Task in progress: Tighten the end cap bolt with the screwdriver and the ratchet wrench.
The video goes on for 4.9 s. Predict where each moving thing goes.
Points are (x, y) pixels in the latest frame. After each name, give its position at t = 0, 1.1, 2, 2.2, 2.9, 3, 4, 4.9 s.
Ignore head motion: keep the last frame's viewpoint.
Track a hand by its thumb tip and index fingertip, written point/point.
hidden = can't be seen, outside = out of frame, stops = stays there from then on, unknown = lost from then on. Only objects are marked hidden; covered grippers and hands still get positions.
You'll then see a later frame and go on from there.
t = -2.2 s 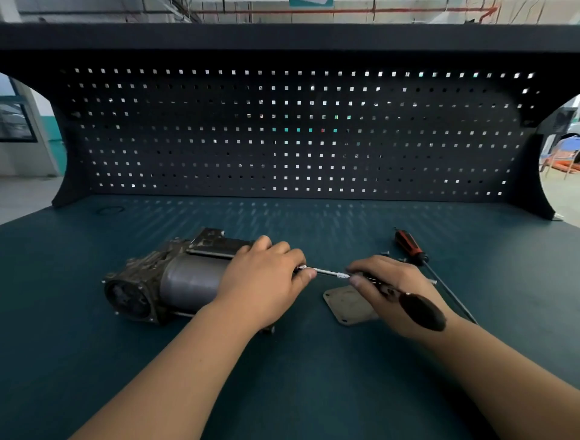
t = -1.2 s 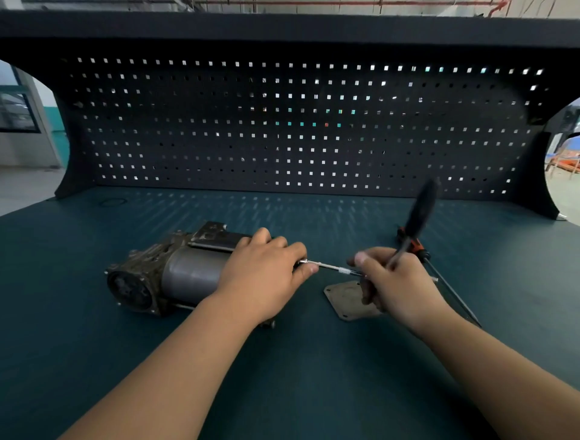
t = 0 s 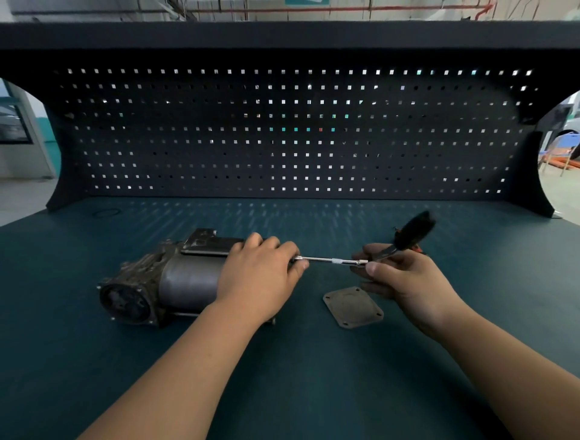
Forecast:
ratchet wrench with black handle and extension bar: (397, 247) (398, 298) (380, 228) (391, 226) (389, 228) (385, 233) (392, 284) (389, 245)
left hand: (305, 257)/(294, 254) (300, 257)/(290, 255) (303, 262)/(291, 259) (303, 263)/(292, 259) (304, 264)/(290, 260) (306, 266)/(288, 262) (307, 269)/(289, 261) (311, 274)/(290, 269)
right hand: (364, 265)/(361, 252) (365, 276)/(357, 252) (368, 253)/(364, 266) (366, 266)/(370, 264) (365, 252)/(357, 265) (370, 246)/(355, 267) (351, 271)/(343, 264) (346, 263)/(344, 290)

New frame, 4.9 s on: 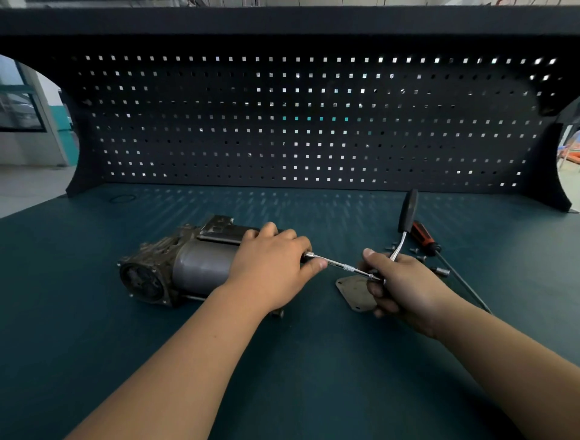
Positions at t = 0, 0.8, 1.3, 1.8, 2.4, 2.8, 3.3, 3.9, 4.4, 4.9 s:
ratchet wrench with black handle and extension bar: (404, 232) (409, 227) (408, 226) (409, 295) (410, 230) (407, 232) (410, 307) (398, 260) (396, 264) (402, 220)
left hand: (326, 259)/(304, 254) (324, 262)/(307, 251) (327, 260)/(303, 257) (325, 260)/(304, 255) (324, 269)/(307, 260) (323, 267)/(304, 262) (296, 266)/(294, 247) (304, 246)/(296, 229) (327, 242)/(311, 239) (334, 255)/(317, 253)
right hand: (360, 249)/(358, 275) (362, 248)/(347, 263) (365, 245)/(352, 266) (366, 261)/(355, 256) (365, 247)/(350, 270) (358, 253)/(351, 279) (357, 271)/(353, 270) (352, 245)/(346, 248) (354, 243)/(351, 251) (354, 249)/(349, 269)

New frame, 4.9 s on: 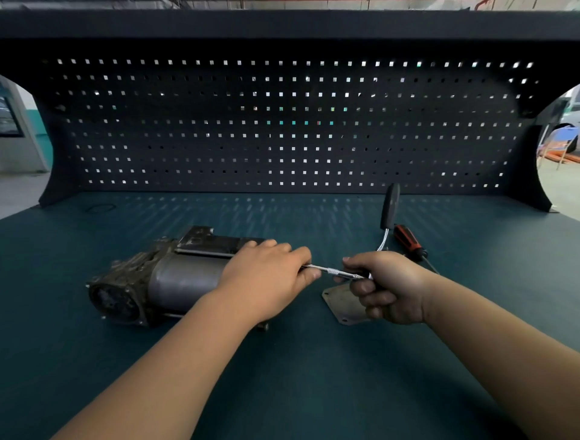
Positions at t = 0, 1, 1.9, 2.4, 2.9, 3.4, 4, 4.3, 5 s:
ratchet wrench with black handle and extension bar: (387, 229) (390, 263) (388, 304) (391, 234) (392, 251) (382, 277) (388, 225) (381, 315) (389, 222)
right hand: (340, 259)/(335, 280) (342, 256)/(347, 278) (343, 274)/(341, 269) (336, 266)/(336, 289) (338, 259)/(344, 275) (338, 265)/(342, 272) (334, 263)/(338, 282) (343, 276)/(347, 272) (335, 263)/(335, 283)

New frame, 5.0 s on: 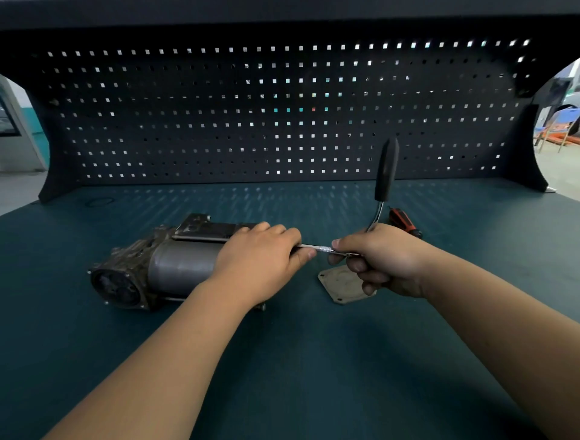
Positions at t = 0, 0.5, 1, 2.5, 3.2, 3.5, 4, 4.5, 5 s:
ratchet wrench with black handle and extension bar: (381, 202) (375, 251) (379, 225) (381, 208) (375, 247) (383, 218) (375, 284) (382, 209) (369, 292)
right hand: (329, 244)/(329, 263) (331, 249)/(336, 257) (328, 244)/(336, 260) (327, 246)/(327, 266) (327, 246)/(336, 261) (327, 248)/(332, 271) (331, 257)/(342, 265) (327, 244)/(329, 270) (332, 258)/(340, 262)

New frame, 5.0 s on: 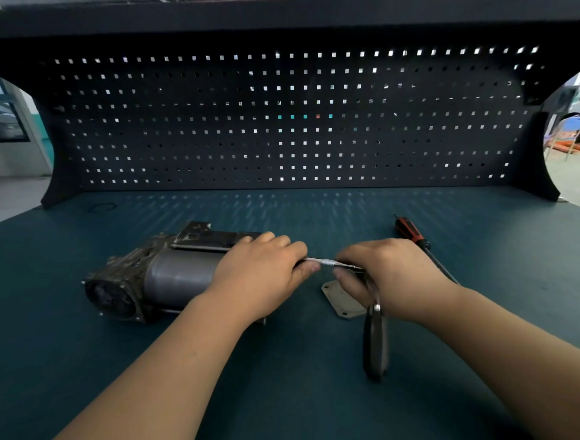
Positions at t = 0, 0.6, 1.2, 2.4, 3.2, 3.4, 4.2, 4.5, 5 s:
ratchet wrench with black handle and extension bar: (376, 308) (384, 231) (378, 311) (382, 311) (395, 263) (410, 268) (387, 302) (392, 303) (394, 298)
grey cylindrical compressor motor: (179, 275) (180, 275) (181, 275) (179, 276) (171, 269) (175, 265) (172, 265) stops
square metal cover plate: (346, 299) (346, 299) (346, 299) (346, 299) (346, 299) (346, 299) (341, 292) (348, 278) (348, 278)
left hand: (317, 264)/(299, 262) (317, 261)/(298, 260) (317, 260)/(297, 259) (317, 262)/(298, 257) (256, 305)/(250, 225) (271, 273)/(249, 221) (266, 296)/(254, 226) (268, 306)/(255, 234) (269, 302)/(256, 235)
right hand: (337, 270)/(345, 274) (328, 259)/(334, 280) (332, 266)/(332, 260) (341, 266)/(338, 271) (347, 268)/(351, 277) (347, 280)/(346, 284) (347, 301)/(346, 306) (345, 307)/(348, 313) (342, 303)/(340, 307)

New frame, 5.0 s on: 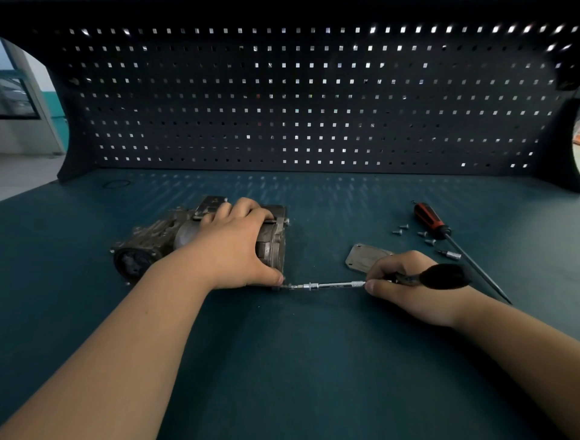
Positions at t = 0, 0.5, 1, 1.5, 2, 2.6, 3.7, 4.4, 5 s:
ratchet wrench with black handle and extension bar: (417, 279) (418, 286) (414, 282) (420, 303) (411, 352) (420, 306) (387, 245) (418, 286) (401, 245)
grey cylindrical compressor motor: (192, 241) (192, 241) (193, 242) (193, 242) (192, 242) (192, 242) (203, 246) stops
left hand: (290, 279)/(276, 213) (290, 277)/(277, 211) (289, 276)/(276, 211) (289, 275)/(276, 210) (289, 274)/(276, 210) (289, 275)/(276, 210) (330, 284)/(321, 276) (326, 280)/(318, 278) (327, 279)/(319, 280)
right hand: (363, 284)/(361, 287) (366, 284)/(368, 290) (365, 284)/(369, 290) (367, 289)/(369, 293) (350, 309)/(357, 313) (366, 283)/(371, 287) (381, 274)/(381, 284) (387, 300)/(389, 279) (388, 281)/(387, 278)

